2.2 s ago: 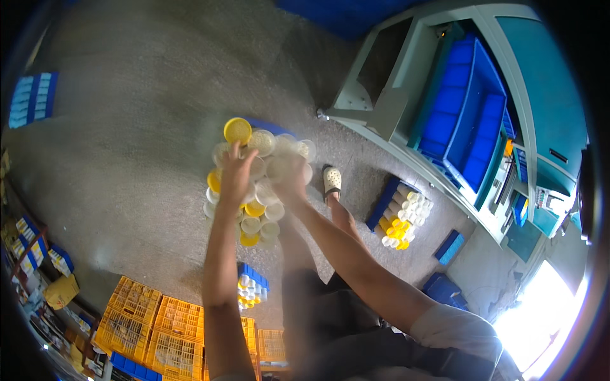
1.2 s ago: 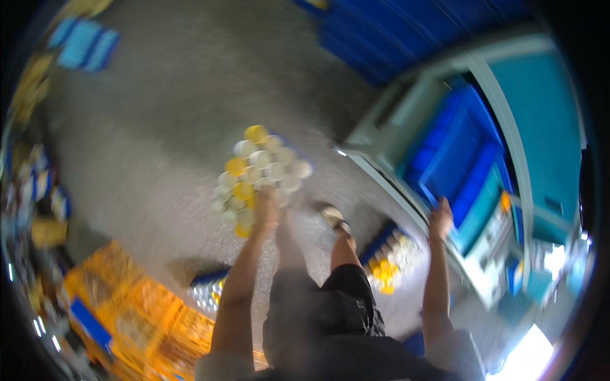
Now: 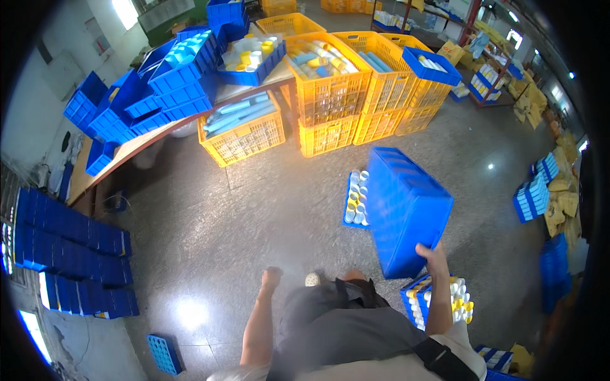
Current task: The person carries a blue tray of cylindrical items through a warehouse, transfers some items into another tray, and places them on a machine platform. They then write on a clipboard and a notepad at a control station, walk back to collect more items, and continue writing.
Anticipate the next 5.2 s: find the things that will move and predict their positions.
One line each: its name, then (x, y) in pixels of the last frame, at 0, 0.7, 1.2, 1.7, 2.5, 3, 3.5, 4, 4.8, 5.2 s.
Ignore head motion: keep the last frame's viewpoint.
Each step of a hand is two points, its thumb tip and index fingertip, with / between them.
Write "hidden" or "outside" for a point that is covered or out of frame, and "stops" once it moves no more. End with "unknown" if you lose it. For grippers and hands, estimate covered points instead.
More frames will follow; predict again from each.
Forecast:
empty blue plastic bin: (406, 210) (299, 46) hidden hidden hidden hidden hidden hidden hidden hidden
long black pen: hidden hidden hidden hidden (100, 342) outside outside hidden hidden hidden
left hand: (285, 271)/(283, 270) (271, 199)/(269, 198) (247, 189)/(248, 192) (192, 229)/(195, 231) (146, 308)/(149, 307) (173, 370)/(175, 368) outside unknown
right hand: (418, 247)/(420, 232) (302, 69)/(300, 61) (159, 36)/(156, 40) unknown

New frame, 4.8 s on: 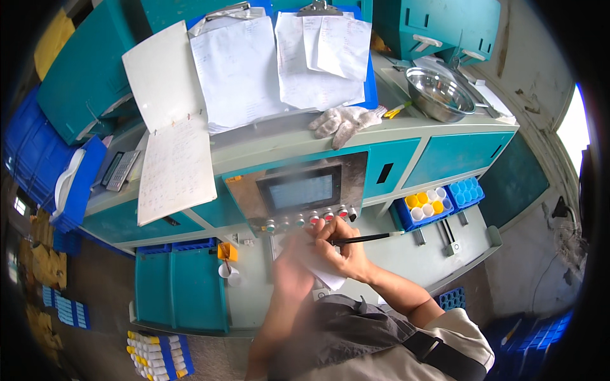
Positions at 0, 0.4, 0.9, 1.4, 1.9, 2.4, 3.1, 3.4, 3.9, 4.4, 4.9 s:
long black pen: (360, 239) (348, 233) (357, 231) (364, 251) (374, 259) (377, 259) (374, 259) (379, 258) (381, 253) (383, 267) (383, 262)
small white notepad: (315, 265) (312, 250) (323, 252) (329, 276) (334, 280) (339, 284) (336, 284) (338, 283) (336, 281) (329, 280) (328, 280)
left hand: (291, 237)/(307, 228) (291, 225)/(310, 217) (298, 227)/(315, 221) (296, 248)/(319, 241) unknown
right hand: (316, 244)/(323, 241) (310, 238)/(314, 231) (318, 233)/(327, 233) (320, 259)/(329, 251) (326, 264)/(337, 258) (330, 261)/(341, 255) (326, 262)/(338, 256) (330, 258)/(341, 256) (333, 253)/(342, 254) (335, 266)/(348, 270) (336, 265)/(344, 266)

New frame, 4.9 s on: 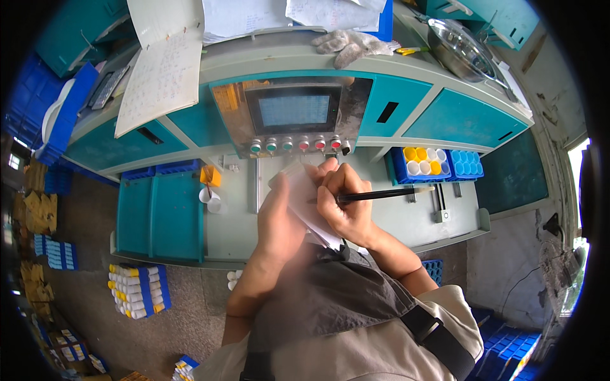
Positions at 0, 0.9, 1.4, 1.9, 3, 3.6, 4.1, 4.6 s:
long black pen: (374, 195) (284, 69) (248, 30) (279, 4) (283, 4) (276, 6) (239, 59) hidden
small white notepad: (307, 203) (309, 193) (269, 66) (300, 28) (303, 30) (299, 28) (269, 97) (270, 203)
yellow and green pen: (411, 50) (411, 50) (410, 46) outside outside outside (405, 28) (392, 22)
left hand: (276, 172)/(318, 169) (289, 149)/(317, 159) (243, 34)/(264, 42) outside/(293, 9) (289, 2)/(294, 10) (278, 1)/(286, 6) (239, 59)/(252, 64) (251, 175)/(255, 171)
right hand: (318, 188)/(329, 191) (352, 192)/(346, 172) (417, 43)/(416, 39) outside outside outside (395, 25)/(409, 35) (282, 194)/(281, 188)

